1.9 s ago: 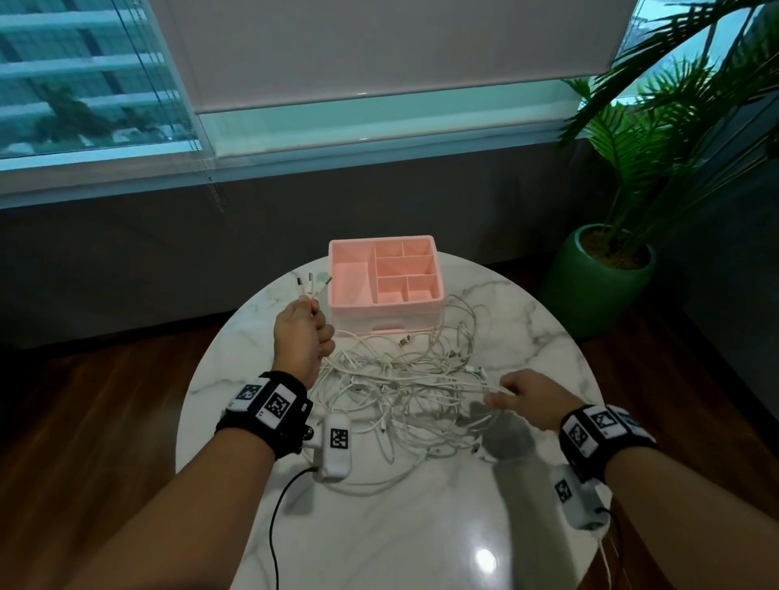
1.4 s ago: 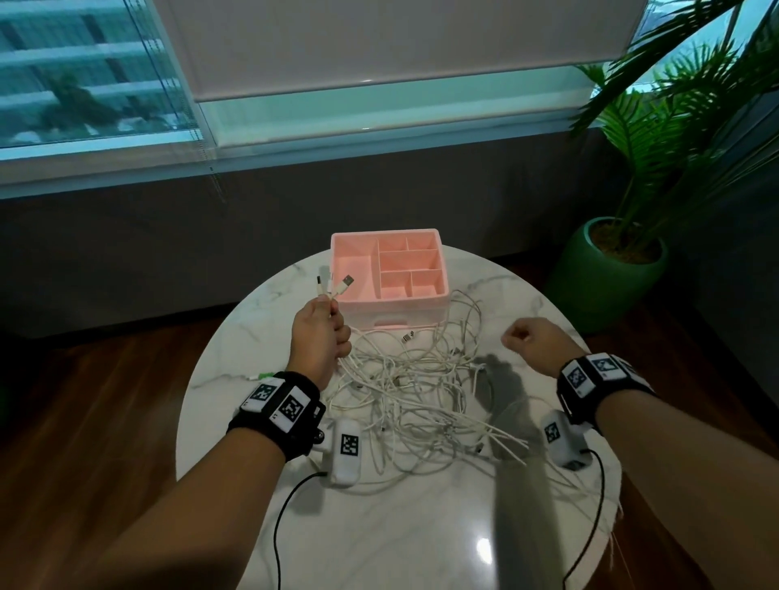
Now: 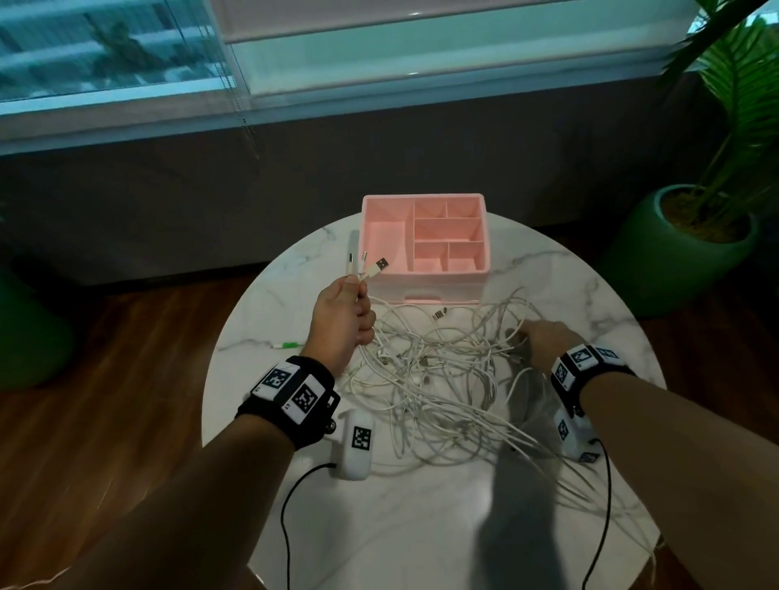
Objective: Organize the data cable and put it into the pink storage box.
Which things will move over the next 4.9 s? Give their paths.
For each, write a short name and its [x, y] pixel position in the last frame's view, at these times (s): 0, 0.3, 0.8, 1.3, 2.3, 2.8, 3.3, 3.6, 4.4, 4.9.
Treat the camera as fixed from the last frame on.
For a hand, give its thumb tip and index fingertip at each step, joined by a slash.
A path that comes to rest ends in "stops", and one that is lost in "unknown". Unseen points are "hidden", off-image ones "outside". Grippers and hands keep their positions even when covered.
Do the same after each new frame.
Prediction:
bunch of white data cables: [432, 383] [430, 377] [444, 380] [431, 384] [414, 385] [404, 395] [416, 407] [412, 398] [431, 378] [436, 390]
left hand: [352, 282]/[363, 295] [352, 278]/[360, 288] [385, 258]/[378, 284] [397, 289]/[413, 305] [344, 289]/[338, 317] [377, 315]/[379, 324] [379, 347]/[375, 352] [371, 330]/[372, 334] [399, 297]/[383, 303] [369, 309]/[361, 324]
right hand: [524, 354]/[517, 343] [563, 306]/[558, 296] [519, 258]/[524, 265] [433, 285]/[429, 281] [464, 274]/[457, 266] [410, 373]/[392, 374] [426, 212]/[442, 189] [436, 169]/[434, 141] [455, 272]/[455, 269] [560, 213]/[559, 230]

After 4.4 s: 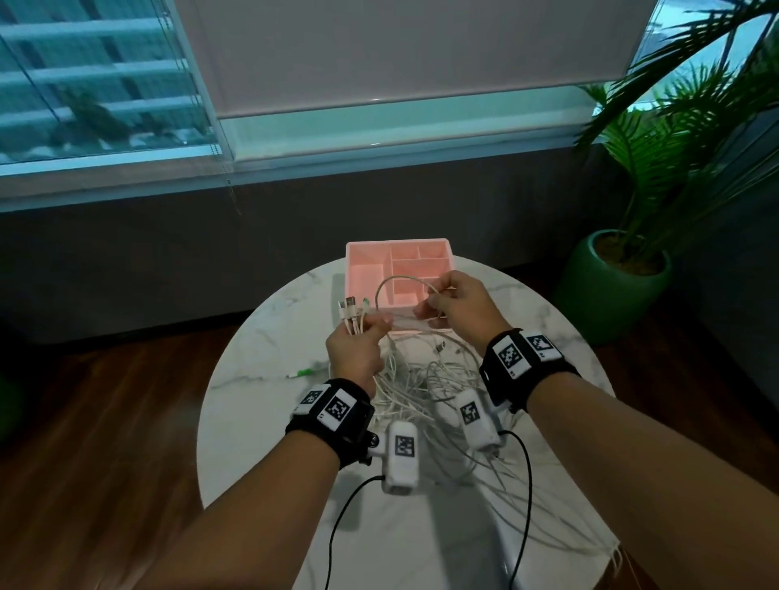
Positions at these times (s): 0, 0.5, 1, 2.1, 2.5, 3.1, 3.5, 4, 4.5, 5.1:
bunch of white data cables: [420, 387] [424, 398] [420, 393] [415, 388] [421, 390] [422, 389] [417, 395] [410, 388] [420, 400] [419, 403]
left hand: [388, 321]/[375, 326] [362, 334]/[356, 346] [322, 286]/[328, 311] [318, 312]/[313, 335] [311, 307]/[307, 335] [289, 317]/[288, 341] [303, 315]/[305, 333] [313, 328]/[313, 349] [342, 348]/[332, 362] [350, 340]/[338, 363]
right hand: [433, 296]/[433, 294] [509, 247]/[510, 260] [466, 305]/[473, 286] [486, 350]/[506, 359] [534, 344]/[542, 359] [569, 377]/[568, 386] [493, 410]/[496, 353] [381, 400]/[400, 402] [486, 427]/[502, 409] [483, 378]/[492, 373]

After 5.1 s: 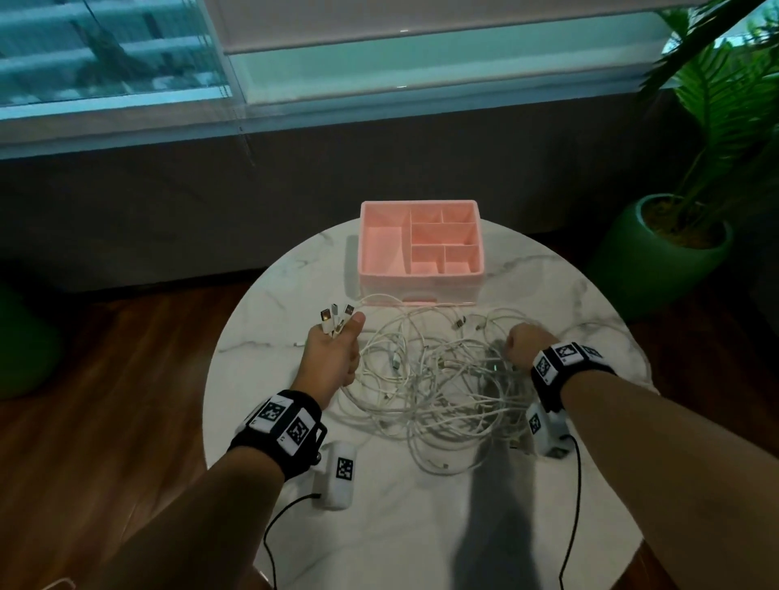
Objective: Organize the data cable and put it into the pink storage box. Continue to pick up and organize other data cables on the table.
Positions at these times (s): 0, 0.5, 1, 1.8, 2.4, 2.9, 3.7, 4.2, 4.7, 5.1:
bunch of white data cables: [432, 383] [425, 380] [415, 373] [413, 384] [399, 375] [418, 382] [406, 381] [420, 385] [425, 387] [433, 380]
left hand: [359, 315]/[343, 340] [354, 306]/[339, 333] [349, 304]/[336, 333] [361, 273]/[381, 308] [348, 294]/[365, 318] [324, 281]/[332, 320] [378, 281]/[389, 315] [396, 330]/[387, 356] [367, 318]/[368, 339] [350, 294]/[352, 324]
right hand: [503, 358]/[514, 353] [497, 357]/[495, 358] [478, 315]/[474, 305] [401, 273]/[408, 268] [425, 298]/[419, 304] [517, 330]/[522, 325] [385, 356]/[381, 359] [477, 208]/[448, 227] [559, 180]/[554, 175] [651, 333]/[633, 330]

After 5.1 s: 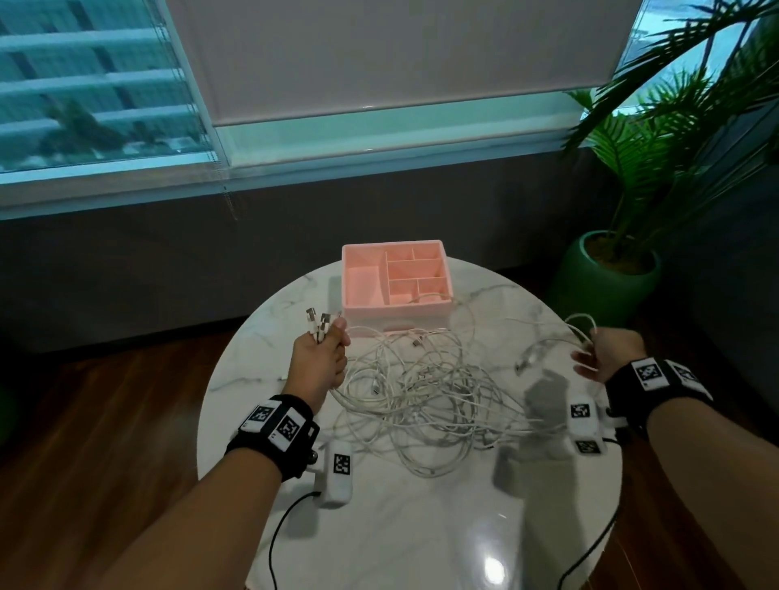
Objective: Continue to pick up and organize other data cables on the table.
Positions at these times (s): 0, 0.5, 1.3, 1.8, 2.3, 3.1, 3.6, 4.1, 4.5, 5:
bunch of white data cables: [416, 392] [408, 387] [388, 378] [414, 374] [430, 377] [428, 391] [437, 374] [427, 395] [423, 402] [419, 399]
left hand: [340, 318]/[344, 344] [330, 293]/[326, 327] [291, 291]/[286, 315] [308, 285]/[300, 312] [328, 300]/[318, 322] [319, 314]/[312, 341] [329, 305]/[323, 331] [309, 303]/[303, 330] [297, 303]/[293, 331] [284, 309]/[280, 333]
right hand: [592, 338]/[578, 337] [412, 319]/[407, 312] [414, 381]/[438, 392] [487, 365]/[528, 368] [547, 372]/[586, 383] [639, 393]/[651, 412] [677, 293]/[711, 323] [631, 416]/[642, 423] [578, 462]/[582, 434] [545, 435]/[529, 404]

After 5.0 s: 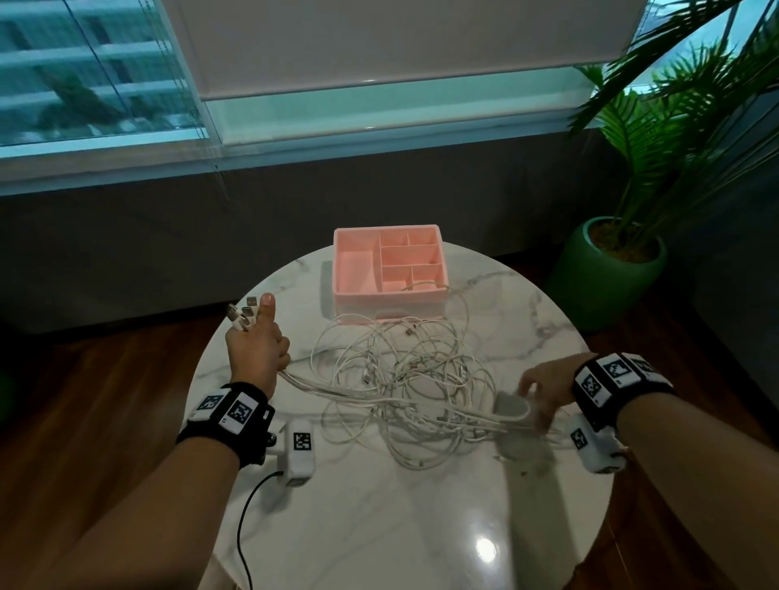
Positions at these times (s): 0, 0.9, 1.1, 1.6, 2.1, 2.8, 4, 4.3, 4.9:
bunch of white data cables: [408, 392] [392, 386] [392, 387] [401, 387] [396, 388] [388, 377] [383, 376] [391, 377] [399, 381]
left hand: [267, 296]/[262, 321] [274, 290]/[264, 316] [277, 289]/[266, 315] [297, 285]/[285, 312] [338, 264]/[348, 293] [255, 266]/[267, 303] [350, 285]/[352, 299] [300, 260]/[305, 290] [331, 289]/[331, 315]
right hand: [538, 430]/[523, 396] [488, 372]/[498, 378] [481, 379]/[494, 379] [493, 263]/[494, 269] [395, 258]/[379, 239] [460, 360]/[455, 366] [396, 321]/[391, 298] [476, 364]/[479, 356] [496, 183]/[495, 166]

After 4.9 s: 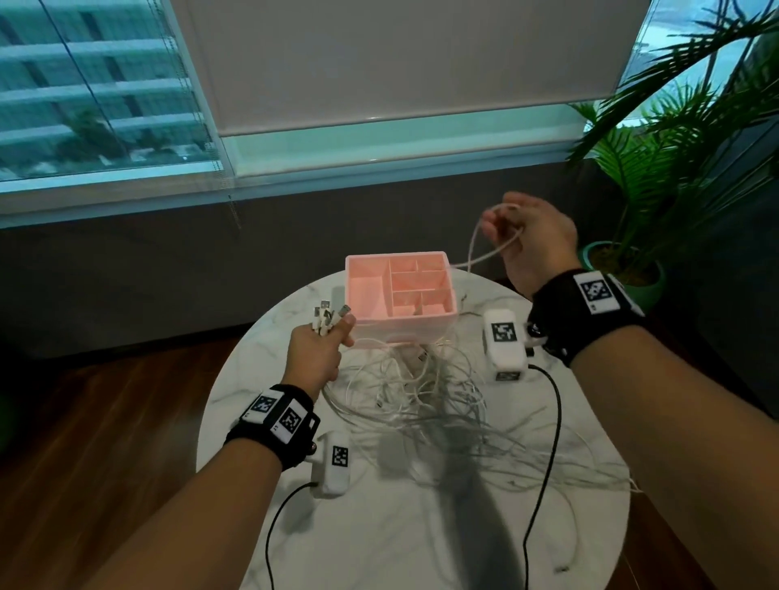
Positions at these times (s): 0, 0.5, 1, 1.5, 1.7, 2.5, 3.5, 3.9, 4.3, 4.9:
left hand: [349, 315]/[348, 339] [374, 297]/[374, 316] [377, 323]/[377, 325] [356, 318]/[356, 320] [334, 303]/[338, 307] [316, 304]/[310, 312] [383, 319]/[370, 331] [368, 306]/[348, 316] [391, 331]/[389, 324] [379, 317]/[368, 326]
right hand: [505, 216]/[504, 200] [384, 335]/[383, 333] [399, 350]/[396, 343] [452, 356]/[456, 367] [462, 368]/[460, 378] [461, 322]/[457, 347] [362, 142]/[356, 157] [425, 208]/[415, 208] [398, 194]/[387, 193] [368, 365]/[384, 369]

